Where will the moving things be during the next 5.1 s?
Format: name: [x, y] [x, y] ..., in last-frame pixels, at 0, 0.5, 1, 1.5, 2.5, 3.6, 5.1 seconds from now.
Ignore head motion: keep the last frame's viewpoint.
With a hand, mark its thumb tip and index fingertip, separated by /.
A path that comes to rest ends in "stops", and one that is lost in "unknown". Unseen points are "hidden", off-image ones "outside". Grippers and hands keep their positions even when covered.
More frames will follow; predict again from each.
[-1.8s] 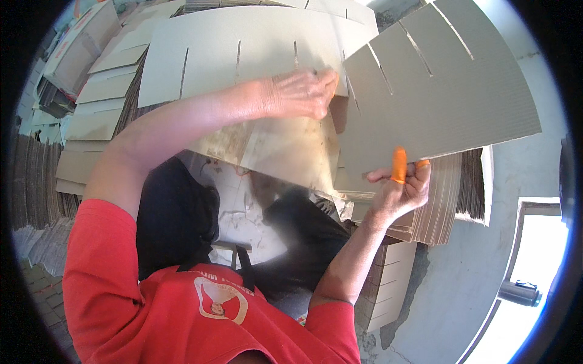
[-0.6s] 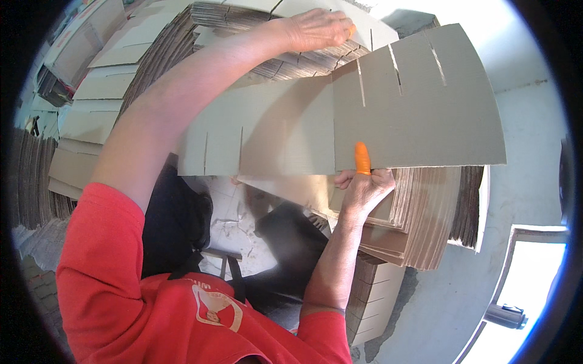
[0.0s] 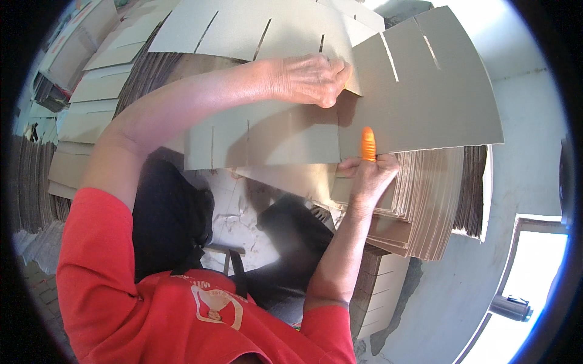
short slotted cardboard divider: [421, 91] [410, 101] [393, 95] [391, 95] [392, 109] [372, 97] [329, 136]
long slotted cardboard strip: [264, 135] [250, 162] hidden hidden hidden hidden [259, 168]
long slotted cardboard strip: [260, 32] [240, 72] [262, 114] [253, 116] [264, 149] hidden [251, 114]
long slotted cardboard strip: hidden hidden [349, 15] [350, 11] [255, 47] [261, 118] [251, 90]
long slotted cardboard strip: hidden hidden hidden hidden [357, 21] [266, 14] [251, 72]
left hand: [319, 78]/[326, 71] [308, 131]/[309, 120] [319, 19]/[323, 10] [327, 20]/[329, 9] [311, 101]/[321, 88] [319, 34]/[334, 26] [243, 143]/[256, 137]
right hand: [361, 160]/[356, 155] [380, 161]/[375, 162] [362, 159]/[358, 149] [370, 156]/[363, 142] [372, 163]/[377, 147] [355, 141]/[359, 131] [387, 142]/[401, 131]

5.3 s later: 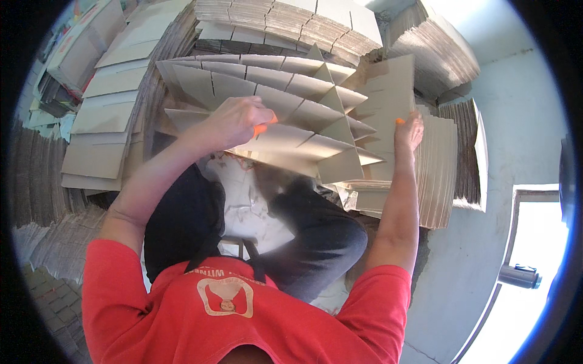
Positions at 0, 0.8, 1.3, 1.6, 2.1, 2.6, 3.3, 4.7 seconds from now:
short slotted cardboard divider: [338, 116] hidden hidden hidden hidden hidden [331, 98] hidden
long slotted cardboard strip: [281, 146] [255, 145] [239, 144] [239, 144] [239, 144] [239, 144] [244, 142] [247, 157]
long slotted cardboard strip: [271, 102] [234, 90] [235, 103] [245, 109] [245, 109] [245, 109] [255, 107] [224, 97]
long slotted cardboard strip: [269, 78] [245, 72] [221, 72] [255, 84] [256, 80] [256, 80] [258, 81] [209, 73]
long slotted cardboard strip: [269, 63] [252, 60] [232, 60] [232, 60] [215, 49] [215, 46] [271, 61] [199, 51]
short slotted cardboard divider: [387, 105] [361, 101] [350, 98] [339, 99] [338, 101] [321, 99] [297, 113] [302, 174]
short slotted cardboard divider: hidden hidden hidden hidden hidden hidden [372, 114] [291, 90]
left hand: [266, 129]/[271, 120] [270, 122]/[268, 120] [259, 93]/[259, 93] [267, 63]/[263, 62] [264, 45]/[261, 46] [261, 43]/[259, 42] [277, 38]/[270, 34] [244, 133]/[246, 129]
right hand: [401, 119]/[413, 113] [402, 130]/[420, 93] [385, 123]/[406, 86] [375, 126]/[391, 89] [377, 128]/[391, 88] [352, 123]/[355, 84] [317, 134]/[314, 121] [350, 94]/[350, 41]

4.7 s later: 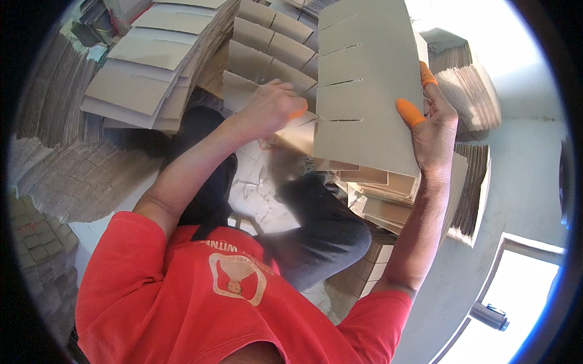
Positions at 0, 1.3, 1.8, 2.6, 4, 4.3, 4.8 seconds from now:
short slotted cardboard divider: hidden hidden [356, 154] [375, 131] [378, 106] [379, 108] [379, 118]
long slotted cardboard strip: [290, 135] [297, 127] [316, 127] [318, 128] [269, 110] [273, 113] [312, 127]
long slotted cardboard strip: [282, 73] [285, 66] [315, 90] [327, 94] [264, 52] [261, 49] [310, 94]
long slotted cardboard strip: [278, 45] [279, 40] [318, 62] [330, 68] [256, 27] [259, 26] [308, 65]
long slotted cardboard strip: [278, 22] [277, 16] [326, 43] [332, 46] [256, 6] [259, 5] [307, 37]
short slotted cardboard divider: [337, 166] [338, 157] [343, 140] [351, 114] [357, 99] [355, 96] [352, 101]
short slotted cardboard divider: [369, 89] [331, 74] [328, 97] [313, 97] hidden hidden [319, 81]
short slotted cardboard divider: hidden [411, 130] [411, 130] [515, 141] [294, 52] [288, 54] [281, 59]
left hand: [293, 112]/[297, 109] [296, 109]/[300, 109] [292, 105]/[297, 101] [277, 98]/[286, 69] [258, 81]/[259, 77] [259, 79]/[260, 74] [257, 84]/[260, 76]
right hand: [404, 109]/[419, 68] [344, 97]/[353, 52] [337, 85]/[343, 71] [519, 188]/[538, 181] [307, 83]/[312, 64] [300, 82]/[296, 55] [273, 124]/[280, 94]

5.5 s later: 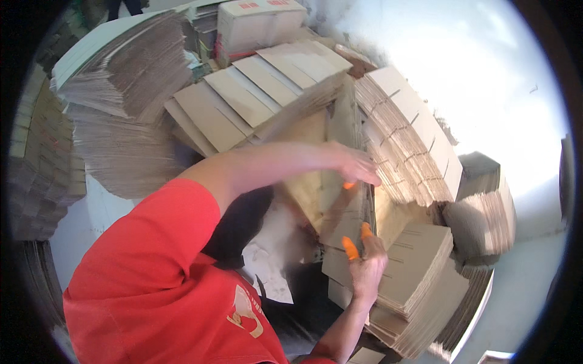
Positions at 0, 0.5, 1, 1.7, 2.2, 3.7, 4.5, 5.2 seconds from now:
long slotted cardboard strip: [344, 196] [504, 55] hidden hidden hidden hidden hidden hidden
stack of long slotted cardboard strips: [123, 50] [123, 50] [123, 50] [123, 50] [123, 50] [240, 41] [429, 137] [420, 130]
left hand: [354, 187]/[372, 188] [448, 53]/[448, 49] [313, 88]/[308, 81] [151, 176]/[119, 130] [52, 88]/[53, 87] unknown
right hand: [349, 241]/[366, 226] [398, 254]/[413, 246] [369, 251]/[379, 244] [364, 216]/[372, 206] [213, 49]/[233, 39] [385, 72]/[381, 66] [487, 211]/[483, 202] [483, 225]/[480, 214]

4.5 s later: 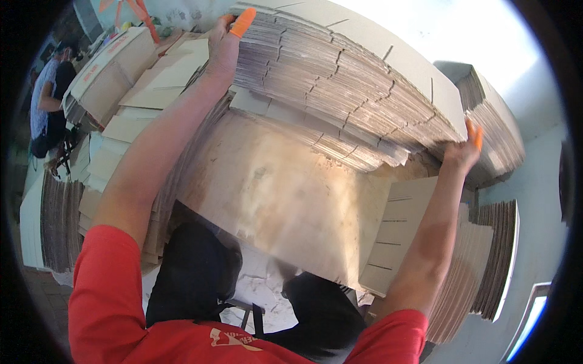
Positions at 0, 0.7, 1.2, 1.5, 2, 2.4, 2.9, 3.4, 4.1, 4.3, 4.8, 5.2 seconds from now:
stack of long slotted cardboard strips: [346, 73] [328, 72] stops
short slotted cardboard divider: [396, 232] [396, 232] [396, 232] [396, 232] [396, 232] [404, 236] [429, 240] [492, 244] [475, 225] [479, 230] [484, 226] [487, 223]
long slotted cardboard strip: hidden hidden hidden hidden hidden hidden hidden [331, 21] [358, 34] [339, 54] [322, 76] [325, 89]
left hand: [240, 13]/[238, 14] [233, 50]/[220, 41] [215, 159]/[209, 156] [228, 167]/[217, 163] [267, 273]/[252, 264] [268, 292]/[264, 282] [264, 268]/[263, 257] [392, 78]/[395, 54] [398, 66]/[403, 63] [382, 102]/[389, 98] [365, 121]/[376, 112] [367, 153]/[377, 147]
right hand: [476, 125]/[466, 114] [479, 146]/[468, 132] [339, 203]/[329, 197] [390, 227]/[390, 215] [416, 251]/[438, 250] [437, 251]/[443, 246] [454, 261]/[454, 261] [465, 268]/[463, 269] [443, 258]/[436, 267] [438, 261]/[433, 258] [438, 260]/[435, 252] [434, 256]/[432, 253]

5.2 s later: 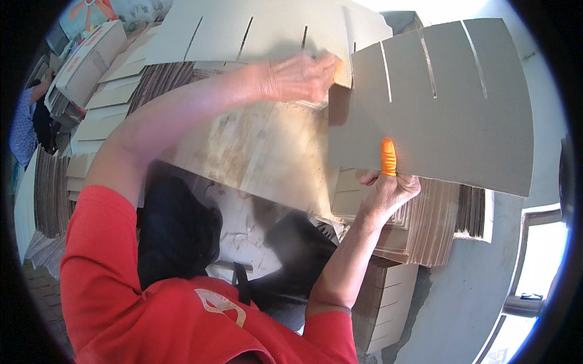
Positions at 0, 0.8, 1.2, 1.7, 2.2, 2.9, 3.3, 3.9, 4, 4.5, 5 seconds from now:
short slotted cardboard divider: [430, 109] [411, 101] [410, 100] [416, 102] [410, 117] [390, 106] [394, 109] [387, 106] [390, 111] [382, 117] [378, 110]
long slotted cardboard strip: [269, 32] [270, 129] [268, 129] [271, 126] [266, 158] hidden hidden hidden hidden hidden hidden
long slotted cardboard strip: hidden [349, 12] [359, 14] [274, 23] [251, 64] [267, 124] [268, 122] [265, 146] [266, 156] [272, 175] hidden
long slotted cardboard strip: hidden hidden hidden hidden hidden [358, 21] [273, 17] [254, 48] [247, 63] [248, 95] [259, 119]
left hand: [310, 75]/[317, 70] [324, 18]/[327, 5] [331, 14]/[332, 8] [324, 52]/[325, 47] [312, 124]/[327, 119] [325, 17]/[329, 12] [330, 33]/[333, 24] [315, 97]/[319, 90] [311, 108]/[316, 99] [302, 125]/[308, 112] [326, 184]/[333, 146]
right hand: [389, 151]/[384, 147] [360, 159]/[358, 145] [359, 155]/[361, 138] [364, 148]/[362, 138] [381, 164]/[378, 148] [369, 156]/[365, 136] [369, 162]/[366, 139] [381, 158]/[377, 148] [385, 161]/[382, 151] [377, 163]/[382, 145] [371, 154]/[377, 141]

